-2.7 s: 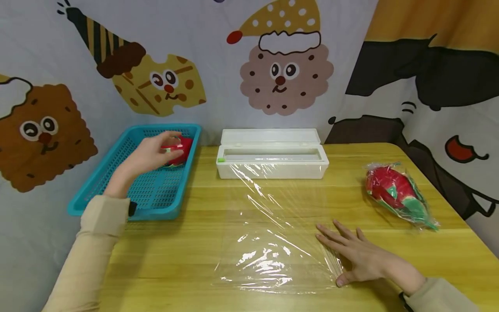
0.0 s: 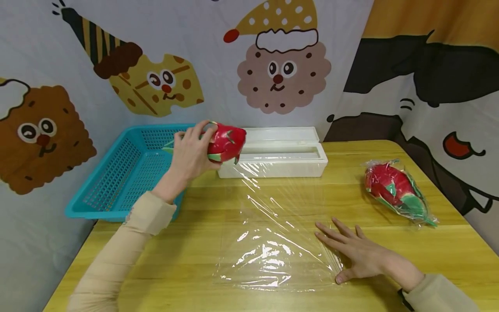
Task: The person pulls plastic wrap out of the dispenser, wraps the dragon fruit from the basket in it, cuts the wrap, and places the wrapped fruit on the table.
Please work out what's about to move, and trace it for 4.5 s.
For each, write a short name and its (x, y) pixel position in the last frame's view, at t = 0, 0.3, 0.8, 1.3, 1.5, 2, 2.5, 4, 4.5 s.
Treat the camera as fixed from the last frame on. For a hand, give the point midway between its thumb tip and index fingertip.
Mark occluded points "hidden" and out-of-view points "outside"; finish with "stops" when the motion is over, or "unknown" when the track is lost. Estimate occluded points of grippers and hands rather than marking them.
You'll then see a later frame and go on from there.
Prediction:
red dragon fruit with green leaves: (216, 143) (244, 169) (279, 207) (287, 223) (285, 221) stops
sheet of clear plastic wrap: (274, 231) (274, 231) (274, 231) (274, 231) (274, 231) (274, 231) (274, 231) (277, 217) (278, 211)
left hand: (221, 146) (248, 171) (283, 211) (292, 224) (291, 221) (278, 223) (241, 288) (237, 238) (254, 206)

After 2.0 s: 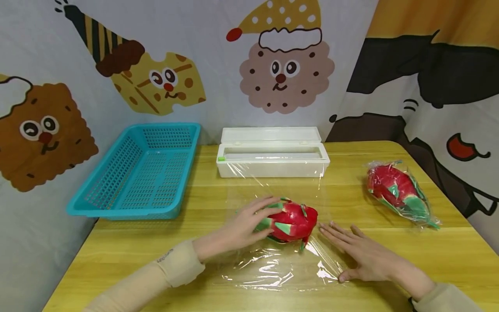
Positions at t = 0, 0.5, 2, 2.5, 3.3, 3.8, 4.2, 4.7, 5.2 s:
red dragon fruit with green leaves: (286, 222) (285, 221) (285, 221) (285, 221) (283, 220) (283, 215) (281, 205) (277, 199) (276, 197)
sheet of clear plastic wrap: (276, 236) (276, 236) (279, 218) (279, 211) (279, 210) (278, 206) (278, 199) (276, 194) (275, 191)
left hand: (280, 223) (241, 288) (238, 238) (255, 206) (263, 221) (259, 211) (259, 201) (258, 197) (257, 193)
right hand: (330, 256) (334, 268) (334, 233) (319, 219) (316, 216) (314, 205) (313, 192) (303, 189) (298, 191)

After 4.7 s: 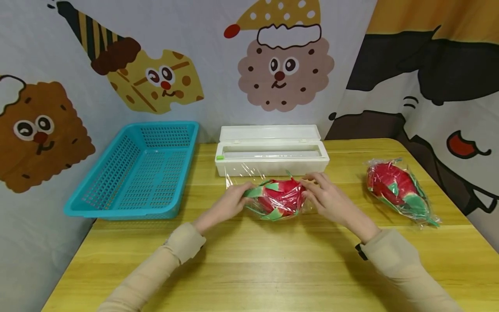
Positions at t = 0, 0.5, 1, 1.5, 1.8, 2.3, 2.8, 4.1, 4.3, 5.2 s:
red dragon fruit with green leaves: (276, 198) (275, 196) (276, 192) (277, 188) stops
right hand: (302, 188) (297, 190) (296, 191) (296, 184) (295, 183) (306, 172) (306, 155) (220, 164) stops

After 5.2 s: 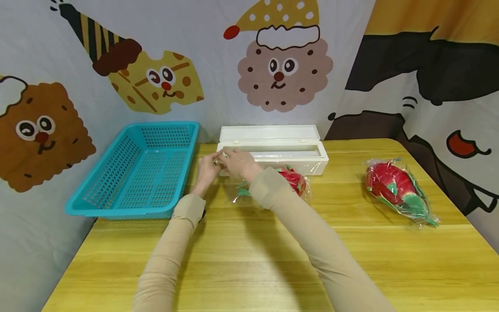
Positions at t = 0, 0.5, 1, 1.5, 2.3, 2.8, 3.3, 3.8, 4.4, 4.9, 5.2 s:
small green slide cutter: (219, 159) (235, 159) (271, 157) (291, 157) (317, 157) (319, 156) hidden hidden (322, 155) stops
left hand: (224, 156) (227, 156) (227, 156) (227, 156) (226, 156) (226, 156) (230, 159) (229, 168) (236, 192) (241, 195) (242, 191)
right hand: (222, 164) (240, 163) (269, 161) (289, 163) (311, 162) (314, 162) (309, 161) (311, 167) (307, 182) stops

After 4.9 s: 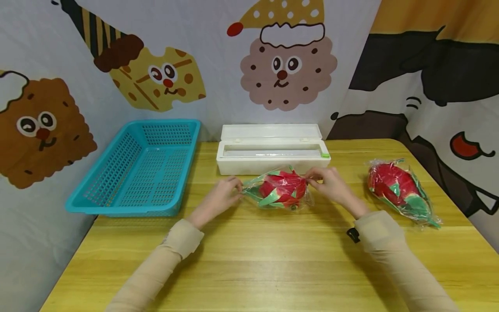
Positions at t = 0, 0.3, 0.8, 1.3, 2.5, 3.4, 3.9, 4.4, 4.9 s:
left hand: (243, 195) (243, 190) (247, 187) (249, 189) (250, 188) (242, 197) (241, 194) (243, 191) (244, 189)

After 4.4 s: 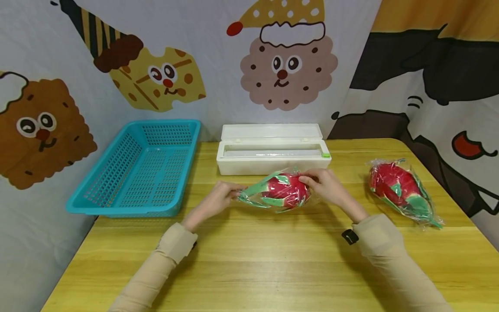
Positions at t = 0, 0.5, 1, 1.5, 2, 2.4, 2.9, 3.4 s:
left hand: (243, 192) (244, 190) (249, 198) (249, 195) (254, 194) (250, 188) (251, 185) (252, 191)
right hand: (300, 178) (308, 180) (306, 180) (304, 175) (298, 180) (297, 178) (293, 181) (294, 186)

